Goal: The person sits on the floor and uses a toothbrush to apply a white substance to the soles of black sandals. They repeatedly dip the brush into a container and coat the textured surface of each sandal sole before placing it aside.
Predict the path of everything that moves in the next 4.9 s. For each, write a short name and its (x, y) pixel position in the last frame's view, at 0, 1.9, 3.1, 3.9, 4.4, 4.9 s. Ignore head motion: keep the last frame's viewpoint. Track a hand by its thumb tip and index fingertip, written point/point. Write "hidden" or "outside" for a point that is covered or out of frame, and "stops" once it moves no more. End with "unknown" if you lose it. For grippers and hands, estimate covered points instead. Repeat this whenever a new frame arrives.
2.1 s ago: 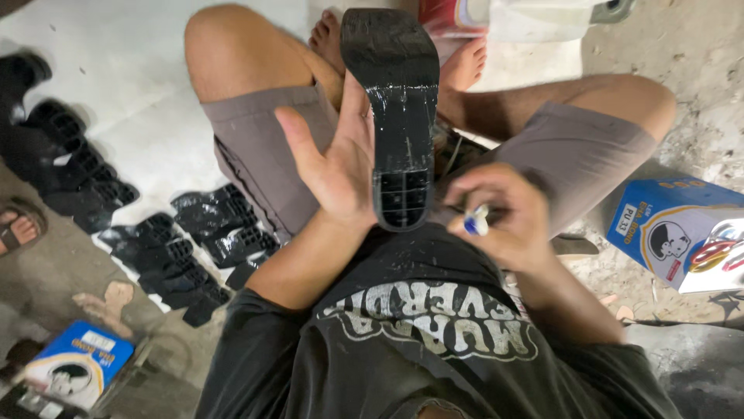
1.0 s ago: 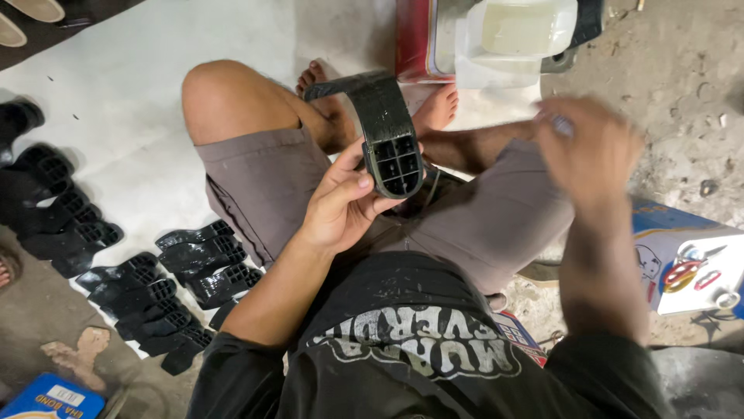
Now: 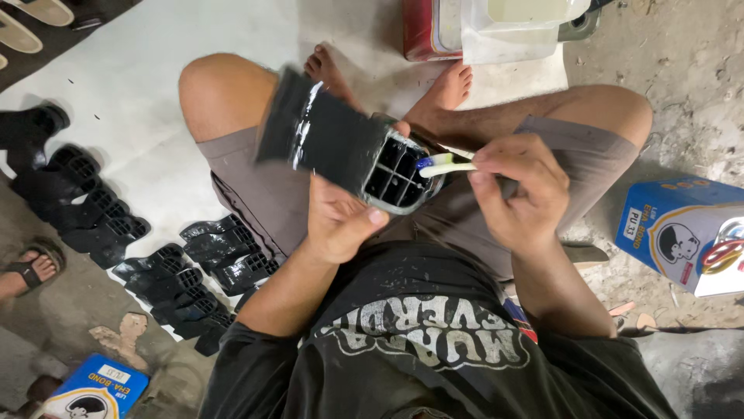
white and blue toothbrush: (467, 168) hidden hidden hidden outside outside
black sandal sole: (343, 145) (391, 166) (134, 230) (242, 315) hidden hidden
left hand: (387, 214)/(357, 134) (356, 215)/(372, 148) (78, 282)/(86, 254) (228, 320)/(252, 305) (180, 146)/(166, 131) (444, 92)/(451, 68)
right hand: (479, 169)/(487, 164) outside unknown

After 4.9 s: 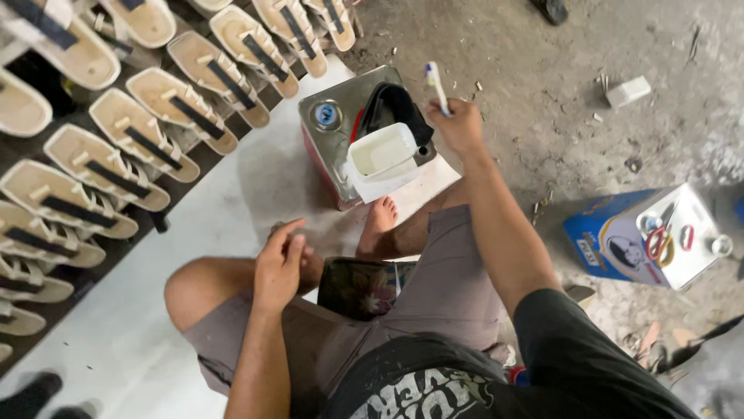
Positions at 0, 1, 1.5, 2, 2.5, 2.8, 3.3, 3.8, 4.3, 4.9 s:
white and blue toothbrush: (438, 91) (430, 92) (424, 156) (413, 256) (400, 254) (397, 257) (397, 257) (378, 152) (385, 236) (340, 290)
black sandal sole: (393, 111) (465, 77) (311, 239) (284, 323) (333, 295) (341, 294) (266, 280) (291, 338) (279, 320) (279, 323)
left hand: (301, 240)/(301, 224) (289, 235)/(282, 225) (345, 258)/(296, 229) (314, 257)/(305, 233) (370, 297)/(354, 274) (365, 291)/(331, 265) (264, 262)/(293, 216) (300, 297)/(343, 283) (256, 302)/(309, 262) (259, 301)/(317, 254)
right hand: (431, 112)/(435, 108) (426, 98)/(430, 92) (411, 160)/(410, 155) (382, 279)/(373, 267) (368, 267)/(369, 256) (371, 266)/(372, 254) (378, 272)/(373, 265) (394, 152)/(380, 148) (397, 240)/(386, 229) (360, 278)/(350, 278)

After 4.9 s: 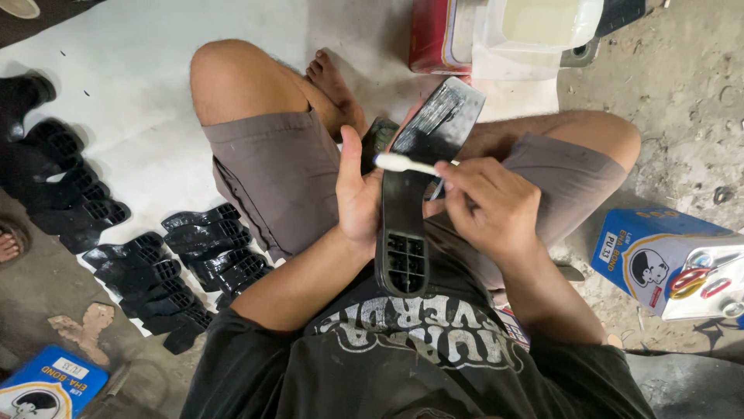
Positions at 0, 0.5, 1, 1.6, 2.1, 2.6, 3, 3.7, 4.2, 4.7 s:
white and blue toothbrush: (432, 170) (462, 168) (481, 179) (493, 165) (504, 151) (514, 138) (440, 204) (460, 187) (503, 133) (467, 245)
black sandal sole: (413, 180) (398, 185) (397, 189) (391, 190) (389, 150) (400, 141) (413, 151) (414, 146) (417, 152) (408, 130)
left hand: (337, 131)/(424, 111) (319, 135)/(418, 113) (315, 140)/(429, 136) (304, 141)/(421, 138) (318, 125)/(394, 118) (309, 129)/(402, 105) (312, 142)/(411, 109) (302, 138)/(412, 107) (308, 139)/(416, 116) (317, 137)/(408, 109)
right hand: (462, 170)/(456, 163) (488, 174)/(482, 165) (511, 181)/(509, 173) (514, 172)/(509, 163) (597, 48)/(586, 34) (523, 146)/(518, 129) (457, 192)/(451, 183) (468, 189)/(467, 181) (514, 151)/(515, 147) (450, 250)/(453, 203)

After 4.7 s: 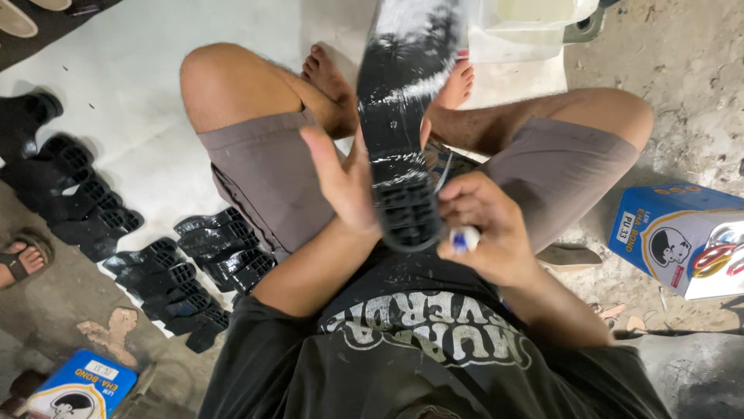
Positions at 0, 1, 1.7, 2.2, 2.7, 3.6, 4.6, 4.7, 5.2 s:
white and blue toothbrush: (463, 239) (585, 64) (483, 180) (491, 156) (460, 199) (459, 103) (476, 70) (500, 90) outside
black sandal sole: (398, 122) (371, 82) (368, 95) (301, 183) (367, 219) (187, 229) (243, 283) (243, 283) hidden
left hand: (304, 134)/(397, 100) (365, 158)/(390, 126) (377, 176)/(387, 126) (415, 183)/(397, 136) (436, 131)/(415, 123) (172, 243)/(187, 234) (265, 206)/(257, 197) (242, 180)/(237, 166) (408, 85)/(400, 49)
right hand: (446, 245)/(448, 196) (585, 69)/(579, 62) (497, 173)/(497, 168) (509, 161)/(515, 159) (481, 183)/(483, 182) (447, 103)/(444, 94) (471, 87)/(475, 81) (479, 90)/(486, 84) outside

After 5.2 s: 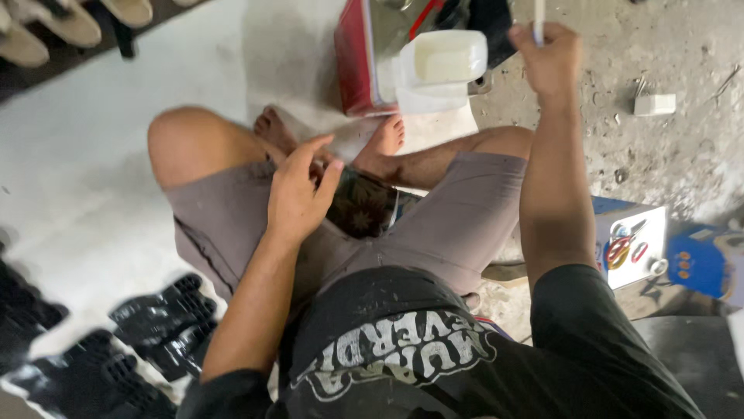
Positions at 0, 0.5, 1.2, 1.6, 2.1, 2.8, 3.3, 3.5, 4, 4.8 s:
white and blue toothbrush: (539, 23) (539, 83) (490, 92) (469, 69) (439, 184) (431, 152) (426, 152) (430, 173) (440, 161) (426, 182)
black sandal sole: (491, 26) (468, 47) (378, 233) (377, 219) (376, 212) (383, 214) (381, 225) (374, 221) (374, 226) (360, 219)
left hand: (341, 161)/(330, 133) (337, 166)/(342, 149) (389, 244)/(389, 222) (383, 246)/(385, 204) (387, 254)/(353, 175) (391, 261)/(360, 183) (391, 267)/(365, 185) (386, 265)/(357, 184) (385, 268)/(362, 187) (364, 260)/(354, 207)
right hand: (517, 36)/(525, 36) (519, 91)/(523, 85) (494, 115)/(498, 98) (480, 79)/(474, 71) (450, 179)/(449, 173) (442, 163)/(442, 156) (441, 168)/(439, 163) (443, 179)/(445, 176) (456, 161)/(456, 158) (491, 84)/(483, 76)

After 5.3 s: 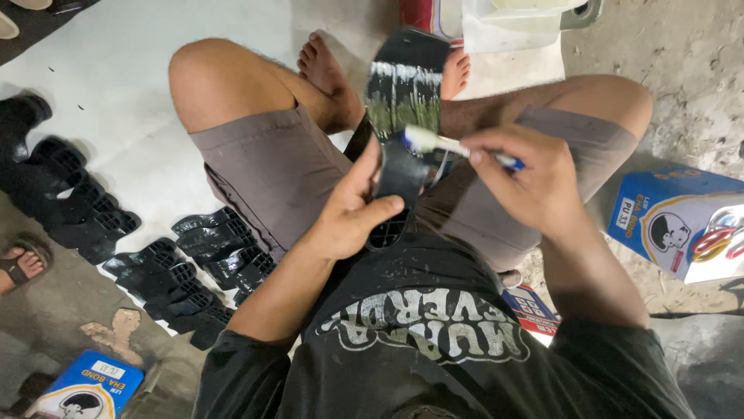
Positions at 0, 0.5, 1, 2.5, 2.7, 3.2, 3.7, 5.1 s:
white and blue toothbrush: (463, 149) (459, 134) (445, 178) (508, 185) (502, 130) outside (488, 154) (456, 215)
black sandal sole: (403, 142) (432, 163) (411, 147) (414, 110) (415, 125) (405, 129) (398, 120) (330, 227)
left hand: (400, 205)/(384, 127) (403, 233)/(405, 156) (396, 229)/(392, 131) (383, 173)/(406, 108) (399, 175)/(413, 115) (386, 170)/(411, 135) (382, 177)/(399, 134) (386, 188)/(376, 194)
right hand: (481, 149)/(477, 138) (478, 148)/(476, 138) (461, 177)/(459, 174) (446, 201)/(452, 170) (484, 147)/(493, 124) (585, 8)/outside (499, 159)/(499, 147) (469, 204)/(476, 196)

